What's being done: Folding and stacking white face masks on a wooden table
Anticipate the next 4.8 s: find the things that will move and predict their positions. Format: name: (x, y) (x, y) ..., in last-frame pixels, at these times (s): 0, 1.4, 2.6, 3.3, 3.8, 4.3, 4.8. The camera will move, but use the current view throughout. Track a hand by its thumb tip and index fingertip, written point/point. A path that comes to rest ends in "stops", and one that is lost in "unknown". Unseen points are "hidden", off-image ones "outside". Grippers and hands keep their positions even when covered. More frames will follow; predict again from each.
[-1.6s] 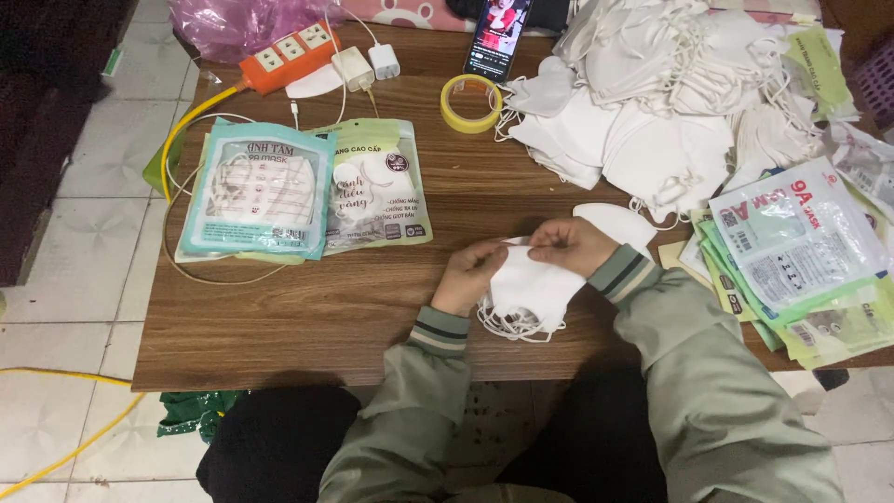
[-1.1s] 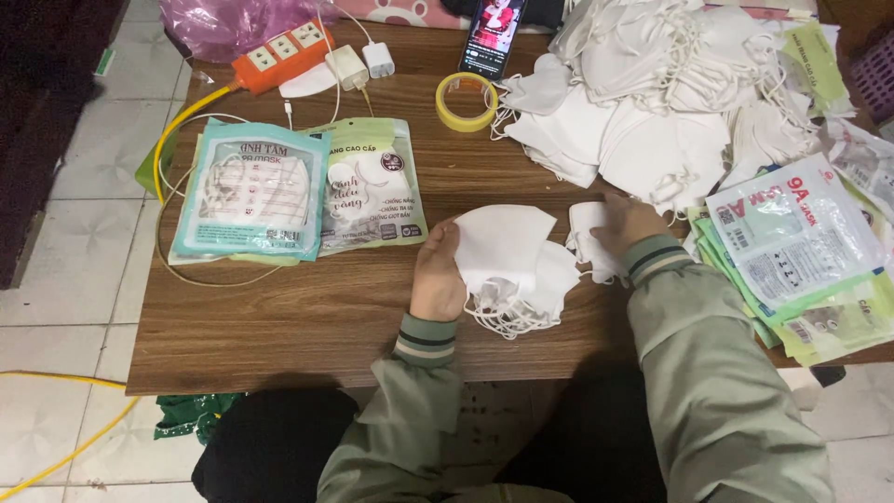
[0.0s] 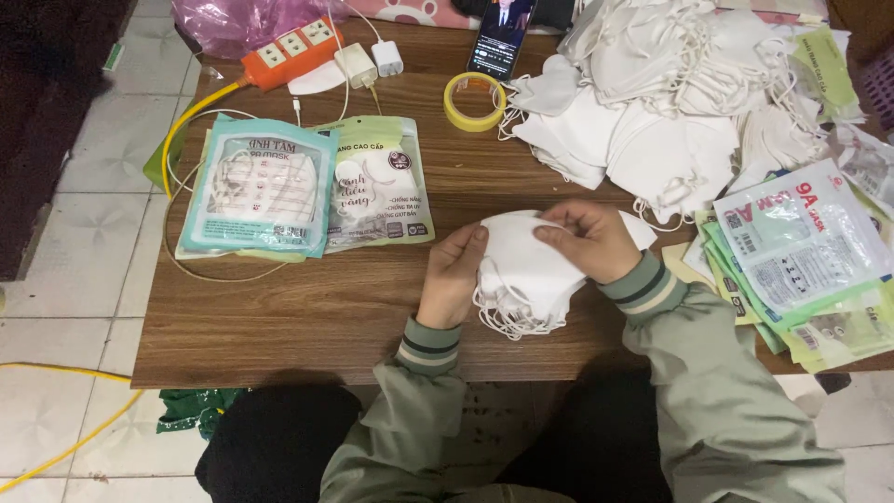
stack of folded white face masks: (522, 260) (527, 267) (496, 247) (524, 269) (494, 244) (502, 249) (505, 251)
white face mask: (531, 254) (531, 263) (496, 241) hidden hidden hidden hidden
white face mask: (637, 231) (595, 241) (577, 235) (535, 267) (495, 239) (503, 244) (505, 246)
white face mask: hidden hidden hidden (610, 216) (593, 232) (592, 235) (601, 212)
left hand: (478, 230)/(494, 223) (489, 237)/(500, 230) (457, 224)/(468, 221) (507, 243)/(514, 225) (449, 226)/(453, 219) (457, 228)/(462, 222) (460, 227)/(465, 222)
right hand: (539, 236)/(543, 224) (583, 239)/(606, 197) (596, 199)/(605, 182) (534, 241)/(537, 226) (597, 233)/(614, 205) (593, 238)/(626, 209) (603, 213)/(627, 179)

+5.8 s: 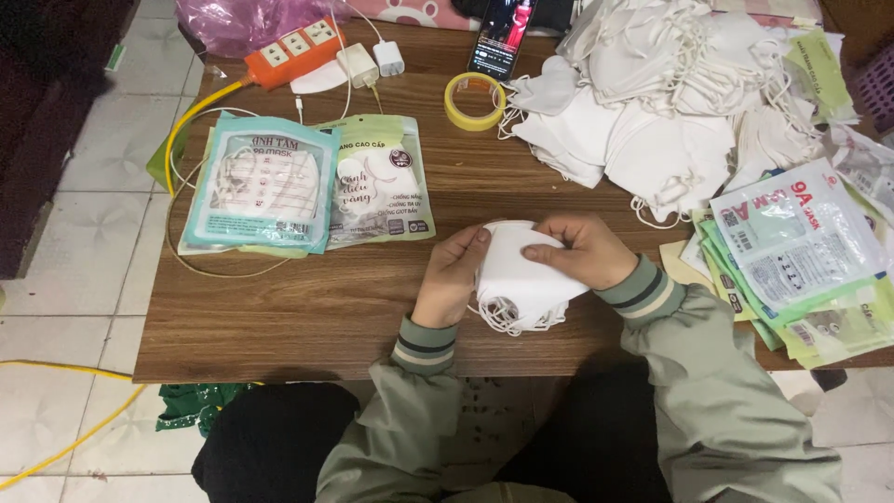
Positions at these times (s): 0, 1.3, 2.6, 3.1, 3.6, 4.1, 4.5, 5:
stack of folded white face masks: (520, 265) (464, 229) (504, 267) (506, 266) (505, 262) (510, 266) stops
small bunch of white face masks: (525, 313) (534, 287) (595, 217) stops
white face mask: (525, 265) (464, 224) (508, 261) (508, 260) hidden hidden hidden hidden
white face mask: hidden hidden (597, 204) (591, 197) (521, 263) stops
left hand: (481, 232)/(496, 225) (409, 220)/(412, 214) (475, 236)/(478, 231) (473, 236)/(477, 231) (466, 227)/(474, 224) (477, 233)/(487, 230) stops
right hand: (526, 256)/(533, 256) (522, 288)/(529, 249) (606, 211)/(623, 176) (616, 175)/(618, 168) (526, 242)/(525, 231) (518, 239)/(517, 232) (597, 195)/(596, 181) (606, 206)/(624, 177)

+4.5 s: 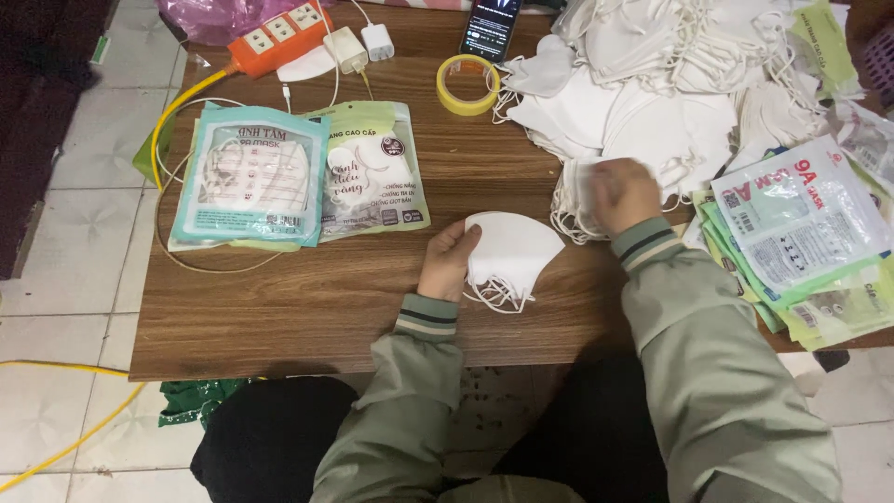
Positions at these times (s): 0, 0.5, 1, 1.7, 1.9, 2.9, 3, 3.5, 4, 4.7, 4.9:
white face mask: (603, 188) (595, 192) (559, 201) (511, 249) (513, 251) (518, 250) (518, 250) (516, 248) hidden hidden hidden
white face mask: hidden hidden hidden (602, 189) (602, 189) (602, 189) (595, 192) (598, 182) (510, 253) stops
left hand: (477, 226)/(480, 220) (477, 227)/(480, 220) (478, 225)/(479, 221) (478, 223)/(484, 217) (485, 229)/(486, 220) (484, 229)/(486, 222) (484, 230)/(485, 222) (482, 228)/(482, 221) (469, 223)/(474, 217) (480, 230)/(456, 194) (482, 237)/(492, 218)
right hand: (595, 181)/(594, 166) (605, 192)/(623, 162) (583, 176)/(589, 160) (522, 224)/(521, 214) (524, 222)/(522, 214) (588, 198)/(634, 156) (587, 201)/(635, 153) (596, 180)/(618, 160) (502, 259)/(511, 242) (515, 229)/(525, 212) (585, 175)/(589, 169)

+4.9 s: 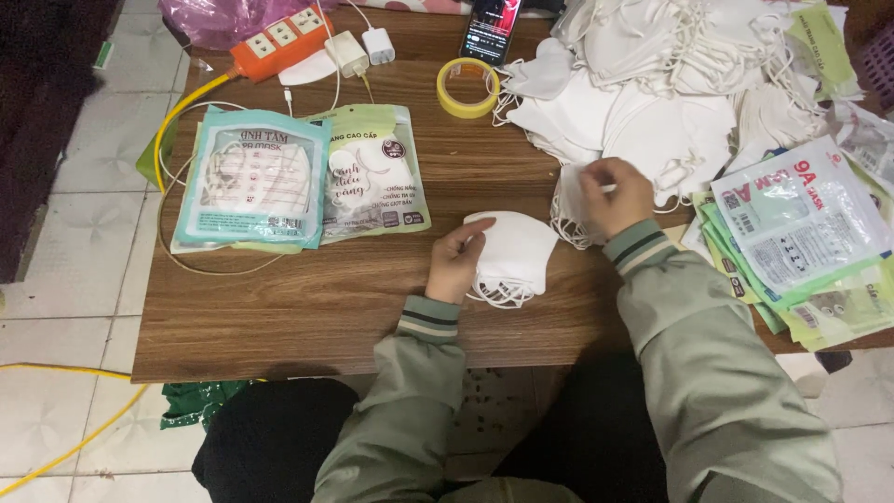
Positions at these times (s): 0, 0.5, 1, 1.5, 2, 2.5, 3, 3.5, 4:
white face mask: (600, 197) (589, 201) (588, 195) (512, 258) (516, 257) (518, 258) (518, 256) (518, 256) hidden
white face mask: hidden hidden hidden (589, 202) (589, 202) (589, 202) (585, 202) (583, 202) (530, 249)
right hand: (584, 177)/(588, 171) (577, 208)/(613, 174) (593, 180)/(607, 172) (504, 240)/(515, 239) (576, 202)/(601, 172) (578, 206)/(613, 171) (580, 207)/(607, 171) (599, 179)/(609, 172) (537, 222)/(540, 221)

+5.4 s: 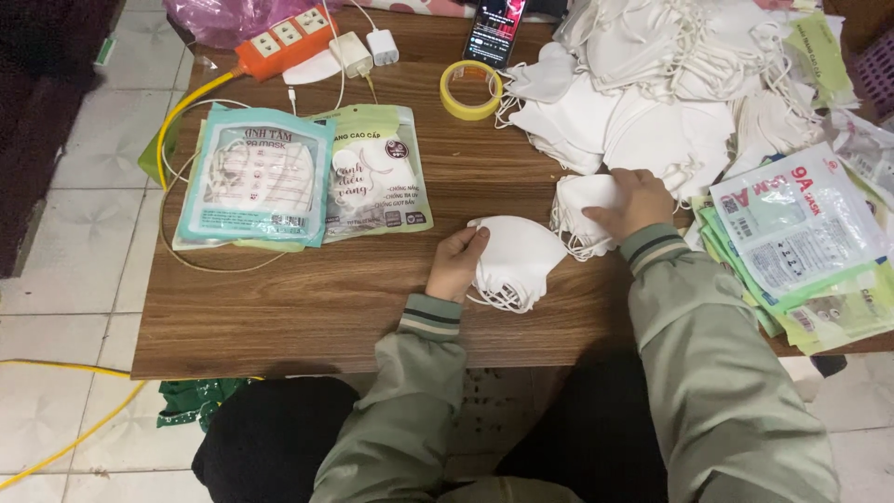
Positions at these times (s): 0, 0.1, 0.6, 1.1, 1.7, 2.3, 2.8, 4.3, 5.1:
white face mask: (588, 204) (587, 204) (589, 197) (529, 249) (521, 249) (522, 248) (496, 243) hidden hidden
white face mask: hidden hidden hidden (592, 198) (592, 198) (586, 204) (553, 216) (523, 259) (525, 260)
right hand: (587, 210)/(616, 175) (592, 204)/(612, 176) (611, 169)/(620, 165) (538, 225)/(541, 218) (582, 193)/(590, 176) (600, 188)/(609, 172) (571, 190)/(576, 175) (575, 214)/(601, 166) (586, 202)/(592, 183)

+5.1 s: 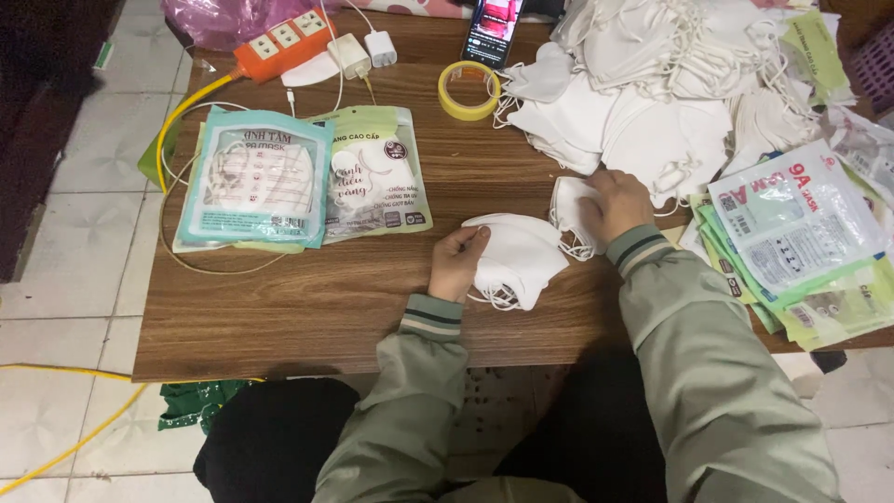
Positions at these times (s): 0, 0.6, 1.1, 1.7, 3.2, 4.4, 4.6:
white face mask: (577, 205) (587, 182) (523, 258) (526, 257) hidden hidden hidden
white face mask: hidden hidden (582, 201) (582, 201) (511, 247) (519, 251) (518, 251)
left hand: (490, 230)/(488, 232) (485, 228)/(486, 228) (475, 223)/(483, 228) (487, 230)/(487, 229) (475, 221)/(482, 214) (482, 226)/(487, 221) (481, 226)/(486, 222)
right hand: (584, 200)/(590, 182) (623, 153)/(629, 145) (523, 232)/(523, 227) (568, 199)/(572, 190) (515, 227)/(516, 220) (582, 213)/(598, 181) (582, 213)/(597, 184)

